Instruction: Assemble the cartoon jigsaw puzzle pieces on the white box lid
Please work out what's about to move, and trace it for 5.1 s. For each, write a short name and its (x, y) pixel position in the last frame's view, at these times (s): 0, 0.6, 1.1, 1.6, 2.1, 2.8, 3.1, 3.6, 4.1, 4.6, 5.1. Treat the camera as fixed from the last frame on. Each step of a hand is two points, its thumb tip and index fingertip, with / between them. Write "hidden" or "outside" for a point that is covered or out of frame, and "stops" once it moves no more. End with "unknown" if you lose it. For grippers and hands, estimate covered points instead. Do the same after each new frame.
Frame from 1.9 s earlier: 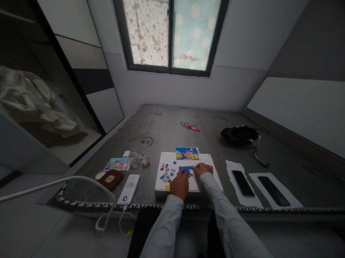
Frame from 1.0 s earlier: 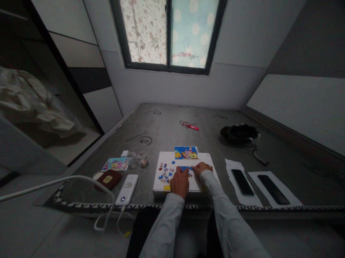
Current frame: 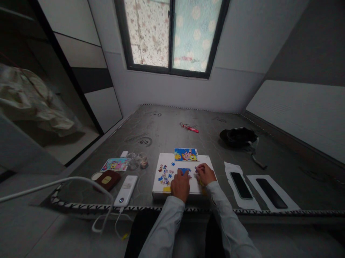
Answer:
blue jigsaw piece: (196, 171) (196, 174) (190, 173) (191, 173) (195, 175) (202, 179) (201, 179) (199, 180) (200, 175) (190, 171) (189, 168)
left hand: (189, 177)/(188, 171) (184, 177)/(188, 171) (187, 175)/(188, 171) (187, 176)/(188, 171) (187, 176)/(188, 172) (201, 182)/(199, 176) (200, 181)/(199, 176) (199, 182)/(197, 178) (186, 176)/(188, 170) stops

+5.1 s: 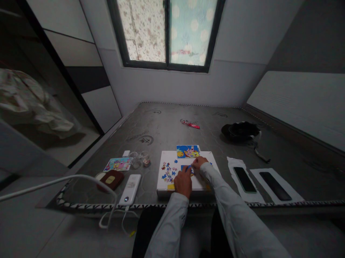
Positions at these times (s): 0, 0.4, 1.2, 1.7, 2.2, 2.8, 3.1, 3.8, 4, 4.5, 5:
right hand: (193, 166)/(193, 166) (194, 164)/(193, 163) (199, 168)/(194, 163) (194, 165)/(192, 164) (194, 166)/(193, 164) (196, 162)/(193, 161) (195, 162)/(194, 163) (195, 164)/(194, 162) (196, 163)/(195, 162) (193, 172)/(195, 170) (194, 162)/(191, 159)

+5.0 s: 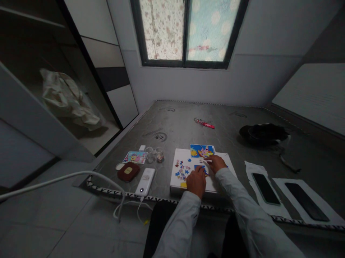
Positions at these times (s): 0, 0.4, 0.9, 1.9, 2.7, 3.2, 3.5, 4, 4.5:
pink patterned jigsaw piece: hidden hidden hidden (182, 163) (210, 173) (213, 173) (213, 169) (213, 174) (213, 174)
left hand: (204, 173)/(205, 169) (204, 173)/(205, 169) (201, 173)/(205, 169) (183, 167)/(183, 165) (209, 171)/(209, 171) (214, 173)/(214, 173) (211, 170)/(214, 168) (213, 172)/(212, 172) (212, 173)/(211, 173)
right hand: (208, 162)/(204, 159) (211, 166)/(208, 163) (224, 170)/(222, 169) (228, 186)/(225, 185) (220, 187)/(217, 177) stops

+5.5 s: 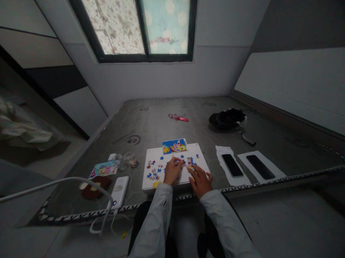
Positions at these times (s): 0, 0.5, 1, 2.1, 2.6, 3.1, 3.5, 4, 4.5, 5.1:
left hand: (183, 161)/(182, 162) (182, 164)/(184, 160) (184, 166)/(185, 164) (184, 168)/(188, 160) (183, 165)/(184, 163) (183, 164)/(184, 164) (184, 167)/(186, 165) (184, 165)/(184, 165) (186, 168)/(185, 167) (183, 162)/(185, 161)

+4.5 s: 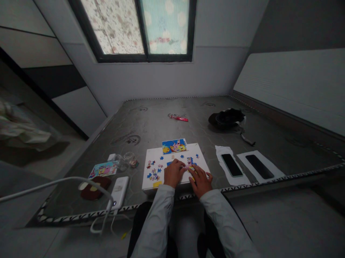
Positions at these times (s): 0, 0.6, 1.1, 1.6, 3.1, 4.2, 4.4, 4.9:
pink patterned jigsaw piece: (185, 167) (184, 163) (185, 161) (186, 159) (149, 168) (150, 170) hidden hidden
left hand: (186, 168)/(185, 167) (183, 162)/(185, 161) (186, 161)/(186, 160) (185, 160)/(187, 157) (148, 168)/(148, 167) (150, 175)/(152, 171) (152, 175)/(153, 172) (148, 170)/(150, 166)

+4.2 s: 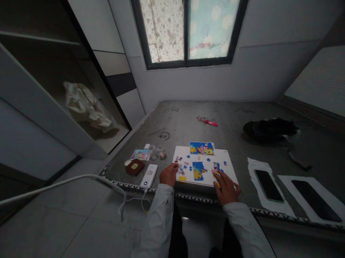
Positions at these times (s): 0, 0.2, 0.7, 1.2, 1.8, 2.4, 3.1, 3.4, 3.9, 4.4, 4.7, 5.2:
left hand: (177, 168)/(179, 165) (178, 169)/(179, 167) (176, 163)/(178, 160) (180, 167)/(183, 160) (189, 169)/(187, 160) (190, 172)/(190, 161) (190, 172)/(191, 162) (190, 172)/(191, 164) (190, 172)/(191, 163) (188, 168)/(189, 163) (175, 165)/(177, 160) (174, 160)/(172, 160)

